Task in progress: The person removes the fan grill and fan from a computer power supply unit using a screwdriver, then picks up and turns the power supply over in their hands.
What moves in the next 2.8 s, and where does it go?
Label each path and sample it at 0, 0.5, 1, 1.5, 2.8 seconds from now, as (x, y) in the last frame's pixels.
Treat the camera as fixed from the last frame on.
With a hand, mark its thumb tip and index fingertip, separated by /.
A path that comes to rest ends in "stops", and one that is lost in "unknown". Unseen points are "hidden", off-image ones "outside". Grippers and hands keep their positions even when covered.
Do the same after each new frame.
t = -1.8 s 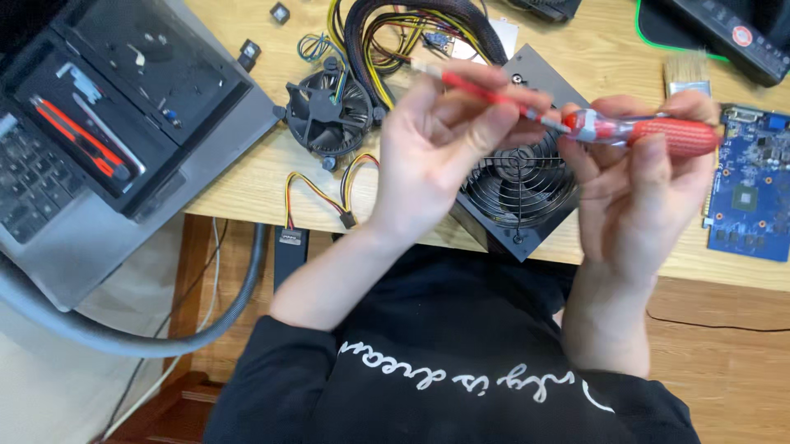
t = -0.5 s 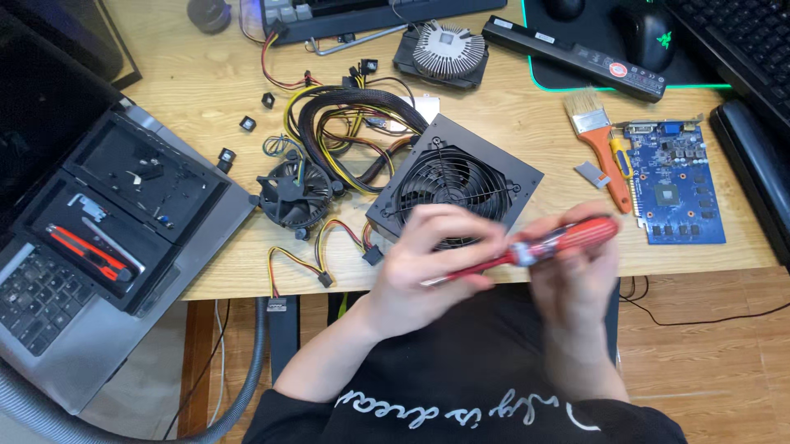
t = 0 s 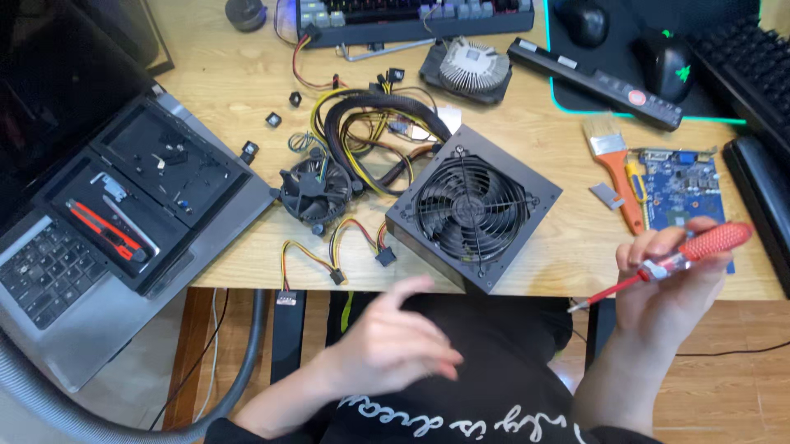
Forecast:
red screwdriver: (664, 266) (531, 101) (504, 80) (491, 58) (468, 90)
left hand: (450, 373)/(452, 359) (425, 221)/(431, 199) (421, 164)/(424, 145) (465, 81)/(454, 42) (495, 48)/(496, 56)
right hand: (728, 265)/(691, 240) (523, 101)/(546, 81) (514, 79)/(523, 63) (498, 74)/(501, 60) (467, 78)/(468, 61)

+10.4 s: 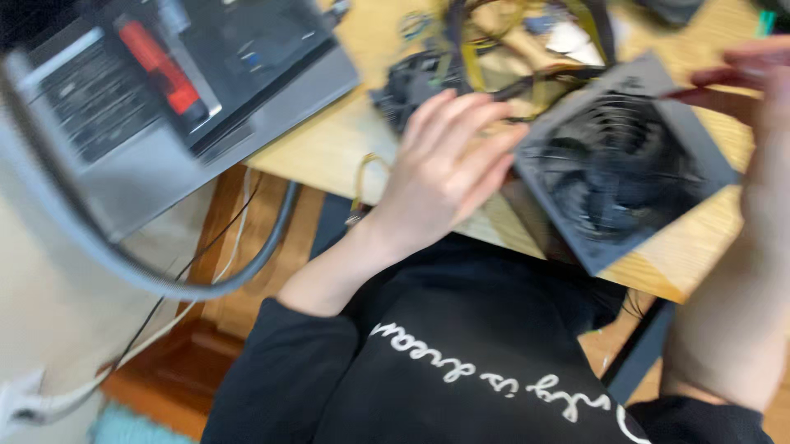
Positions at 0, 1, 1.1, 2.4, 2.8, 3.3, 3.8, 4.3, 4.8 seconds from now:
red screwdriver: (734, 78) (646, 97) (646, 102) (644, 98) (646, 104) (628, 77) (629, 107) (643, 95) (640, 135)
left hand: (511, 166)/(520, 136) (527, 195)/(539, 130) (527, 196)/(540, 130) (546, 155)/(537, 137) (550, 153)/(529, 137) (543, 150)/(523, 134) (550, 165)/(551, 130) (563, 150)/(579, 104) (568, 161)/(581, 128)
right hand: (783, 78)/(761, 70) (612, 123)/(668, 64) (605, 122)/(659, 65) (587, 123)/(663, 51) (622, 117)/(663, 42) (579, 90)/(654, 16) (604, 126)/(647, 55) (604, 129)/(648, 58) (618, 151)/(641, 89)

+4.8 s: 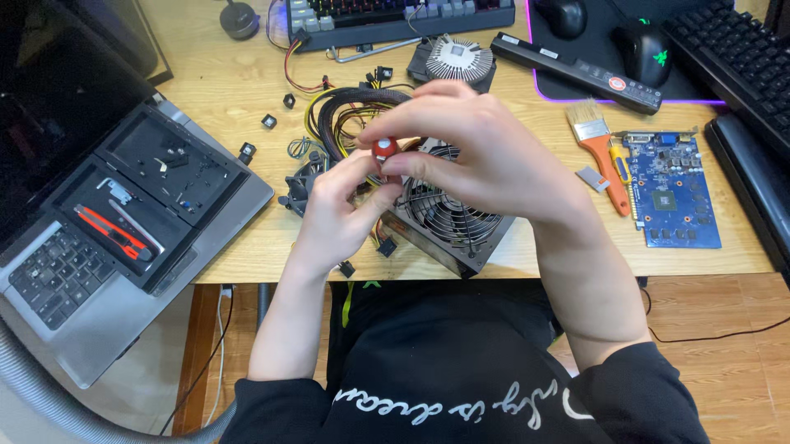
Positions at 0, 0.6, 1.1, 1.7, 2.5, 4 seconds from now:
left hand: (400, 190)/(393, 167) (397, 189)/(395, 161) (397, 177)/(383, 148) (399, 185)/(390, 158) (394, 208)/(394, 189) (267, 184)/(265, 175)
right hand: (384, 171)/(367, 136) (377, 176)/(360, 126) (375, 170)/(359, 121) (388, 158)/(379, 77) (398, 170)/(374, 107) unknown

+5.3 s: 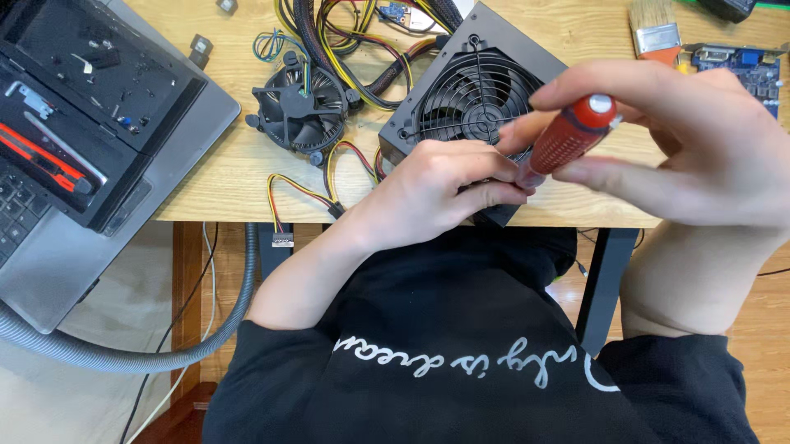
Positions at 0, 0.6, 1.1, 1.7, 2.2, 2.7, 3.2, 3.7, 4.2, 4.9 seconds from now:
red screwdriver: (558, 146) (578, 173) (605, 182) (583, 183) (581, 199) (574, 173) (569, 150) (570, 179) (582, 179) (590, 176)
left hand: (515, 201)/(524, 182) (520, 217)/(516, 196) (518, 211)/(516, 191) (535, 204)/(542, 184) (534, 212)/(533, 187) (536, 205)/(536, 169) (529, 213)/(534, 153) (526, 224)/(531, 180) (528, 215)/(542, 176) (540, 217)/(567, 159)
right hand: (566, 158)/(547, 82) (579, 188)/(628, 105) (549, 262)/(554, 188) (611, 102)/(578, 92) (599, 134)/(522, 99) (585, 115)/(545, 46) (526, 137)/(561, 66) (538, 198)/(590, 124) (570, 183)/(587, 148) (588, 170)/(636, 121)

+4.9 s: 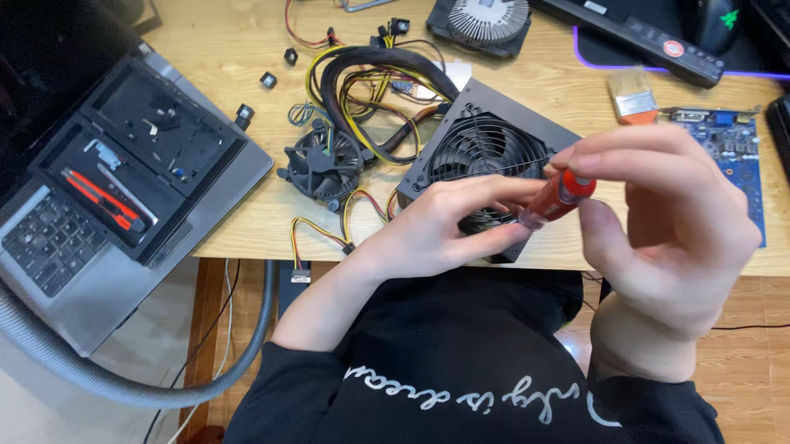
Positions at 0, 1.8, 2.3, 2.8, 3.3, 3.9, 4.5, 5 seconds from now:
red screwdriver: (552, 201) hidden (662, 104) (663, 105) (642, 88) (639, 84) (630, 87) (670, 69)
black power supply unit with cables: (486, 166) (486, 166) (497, 167) (499, 167) (504, 162) stops
left hand: (523, 240)/(541, 191) (376, 169)/(366, 151) (500, 179)/(488, 166) (498, 173)/(495, 156) (582, 140)/(604, 104) (586, 145)/(588, 139) (591, 140)/(583, 127) (589, 140)/(582, 125)

